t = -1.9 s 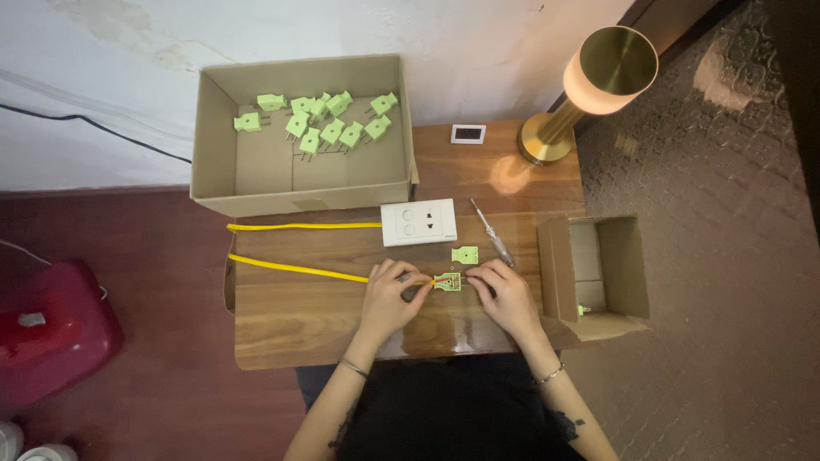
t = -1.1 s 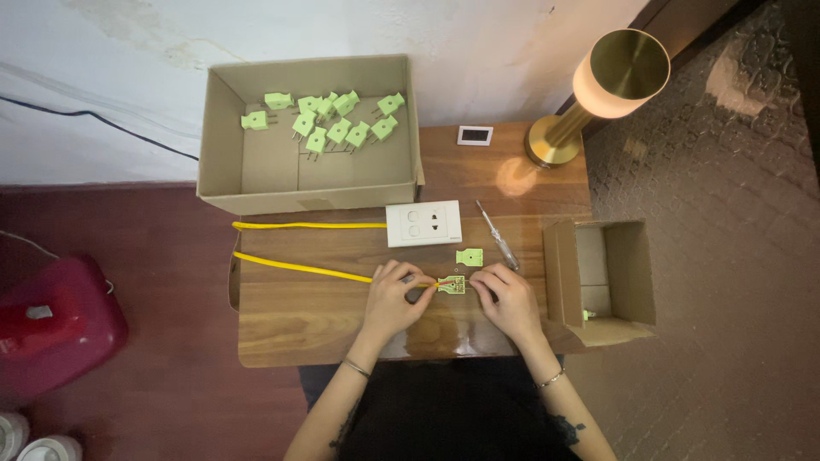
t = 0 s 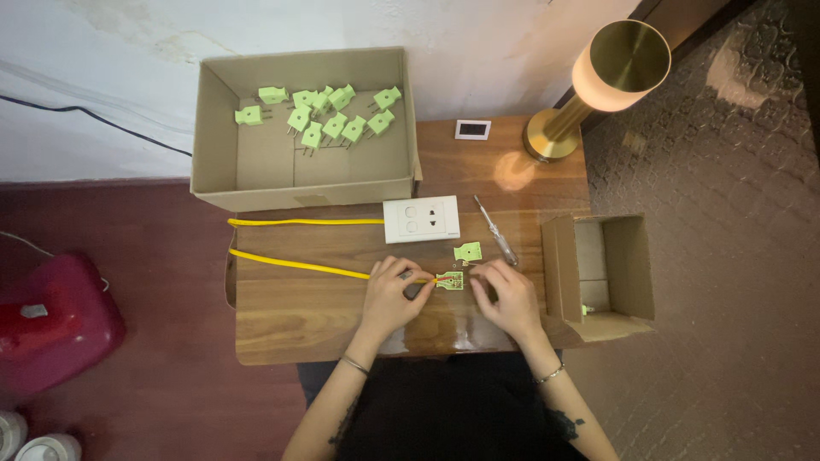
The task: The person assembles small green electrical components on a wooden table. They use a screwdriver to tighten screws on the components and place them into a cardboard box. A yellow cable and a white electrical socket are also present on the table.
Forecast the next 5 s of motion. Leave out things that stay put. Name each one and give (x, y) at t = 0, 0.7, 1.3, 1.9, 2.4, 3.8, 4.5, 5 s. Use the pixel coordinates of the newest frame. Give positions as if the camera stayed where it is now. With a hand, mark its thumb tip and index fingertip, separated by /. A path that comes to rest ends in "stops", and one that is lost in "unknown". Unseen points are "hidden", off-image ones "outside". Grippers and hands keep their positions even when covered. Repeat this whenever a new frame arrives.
left hand: (432, 285)/(430, 281) (431, 285)/(430, 283) (431, 287)/(431, 284) (431, 288)/(431, 284) (426, 290)/(429, 285) (419, 261)/(421, 262) (413, 253)/(414, 254) (413, 257)/(412, 253)

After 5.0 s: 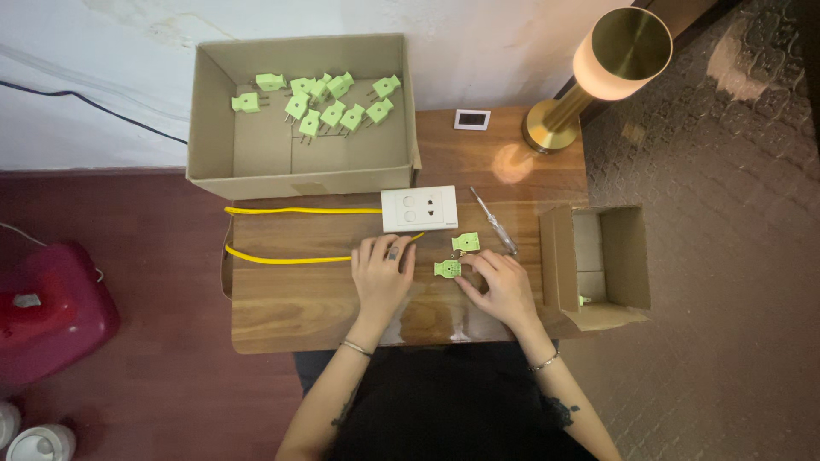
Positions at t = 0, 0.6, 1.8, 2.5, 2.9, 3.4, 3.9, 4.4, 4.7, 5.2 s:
left hand: (411, 246)/(410, 241) (445, 282)/(447, 262) stops
right hand: (459, 281)/(460, 263) (459, 281)/(460, 264) (476, 267)/(475, 261) (473, 270)/(472, 268) (466, 278)/(465, 273) (470, 268)/(468, 264) (480, 257)/(479, 254) (478, 261)/(478, 261) (470, 269)/(469, 267) (470, 266)/(469, 262)

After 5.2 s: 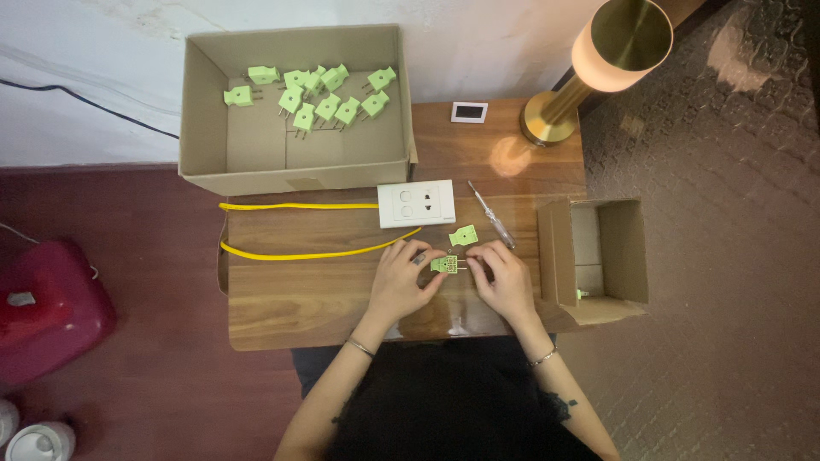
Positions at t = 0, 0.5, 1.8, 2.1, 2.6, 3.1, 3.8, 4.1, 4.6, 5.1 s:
green plug cover: (464, 236) (460, 238) (469, 234) (469, 234) (452, 261) (446, 264) stops
left hand: (443, 277)/(444, 258) (444, 277)/(443, 258) (444, 277)/(443, 258) (445, 277)/(443, 257) (441, 281)/(443, 249) (441, 282)/(443, 253) (442, 275)/(438, 263) (442, 270)/(440, 263) (441, 277)/(442, 269) (430, 263)/(449, 256)
right hand: (469, 260)/(467, 256) (475, 251)/(463, 232) (471, 248)/(476, 225) (471, 249)/(476, 229) (455, 274)/(452, 252) (450, 276)/(448, 256) (453, 277)/(448, 260) (454, 274)/(453, 263) (454, 277)/(457, 270) (454, 276)/(457, 261)

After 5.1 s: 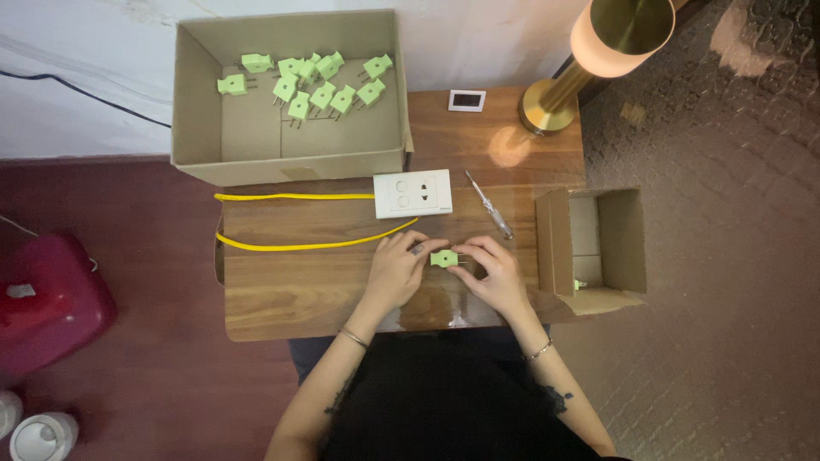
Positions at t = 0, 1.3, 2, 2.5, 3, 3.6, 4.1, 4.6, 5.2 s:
green plug body: (445, 259) (445, 257) (453, 257) (450, 256) (452, 257) (453, 257) (452, 259) (453, 261) (437, 237)
green plug cover: (445, 257) (446, 256) (453, 256) (450, 255) (452, 256) (453, 256) (452, 258) (453, 261) (438, 236)
left hand: (426, 254)/(445, 246) (425, 254)/(427, 249) (444, 262)/(444, 257) (444, 271)/(446, 264) (440, 272)/(442, 263) (444, 269)/(438, 261) (441, 270)/(443, 259) (437, 271)/(446, 261) (433, 251)/(432, 235)
right hand: (451, 267)/(454, 251) (450, 266)/(454, 250) (452, 268)/(456, 250) (451, 265)/(455, 250) (451, 266)/(454, 250) (452, 265)/(455, 249) (449, 267)/(456, 251) (452, 274)/(455, 253) (465, 250)/(462, 239)

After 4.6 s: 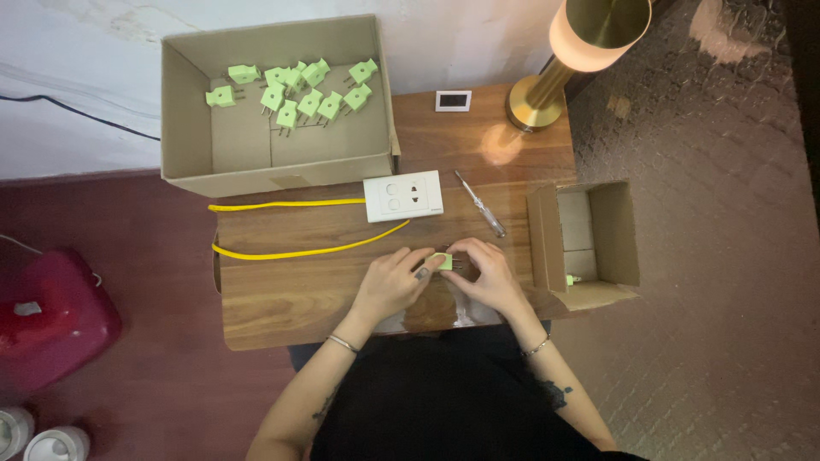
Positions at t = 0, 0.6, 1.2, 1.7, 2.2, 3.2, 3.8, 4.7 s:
green plug body: (445, 261) (429, 238) (431, 239) (433, 239) (435, 243) (434, 239) stops
green plug cover: (445, 261) (429, 237) stops
clear-handled screwdriver: (482, 205) (482, 205) (482, 205) (482, 205) (482, 205) (480, 205) (476, 218) (458, 263)
small screw: hidden hidden (446, 245) (448, 244) (440, 248) (432, 243) stops
left hand: (430, 272)/(438, 262) (425, 252)/(424, 237) (430, 251)/(428, 238) (432, 252)/(428, 240) (435, 254)/(433, 242) (431, 252)/(431, 242) stops
right hand: (445, 274)/(447, 253) (457, 249)/(453, 239) (450, 249)/(448, 245) (451, 245)/(451, 245) (444, 249)/(448, 249) (482, 223)/(487, 214) (479, 230)/(487, 229) (465, 278)/(464, 270)

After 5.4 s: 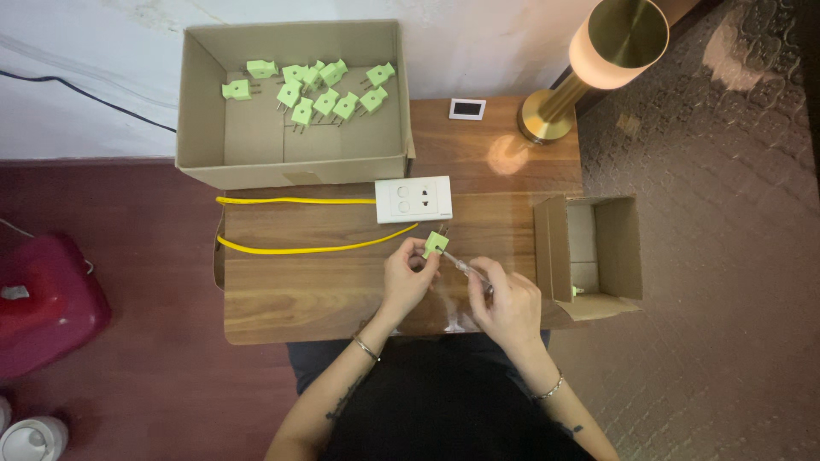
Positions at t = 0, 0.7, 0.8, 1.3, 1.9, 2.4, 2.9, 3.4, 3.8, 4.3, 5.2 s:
right hand: (477, 279)/(474, 268) (469, 278)/(469, 262) (461, 281)/(465, 261) (474, 275)/(471, 259) (473, 278)/(473, 263) (466, 274)/(470, 267) (471, 270)/(470, 262) (467, 274)/(469, 250) (465, 273)/(469, 251) (470, 274)/(472, 250) (477, 268)/(477, 245)

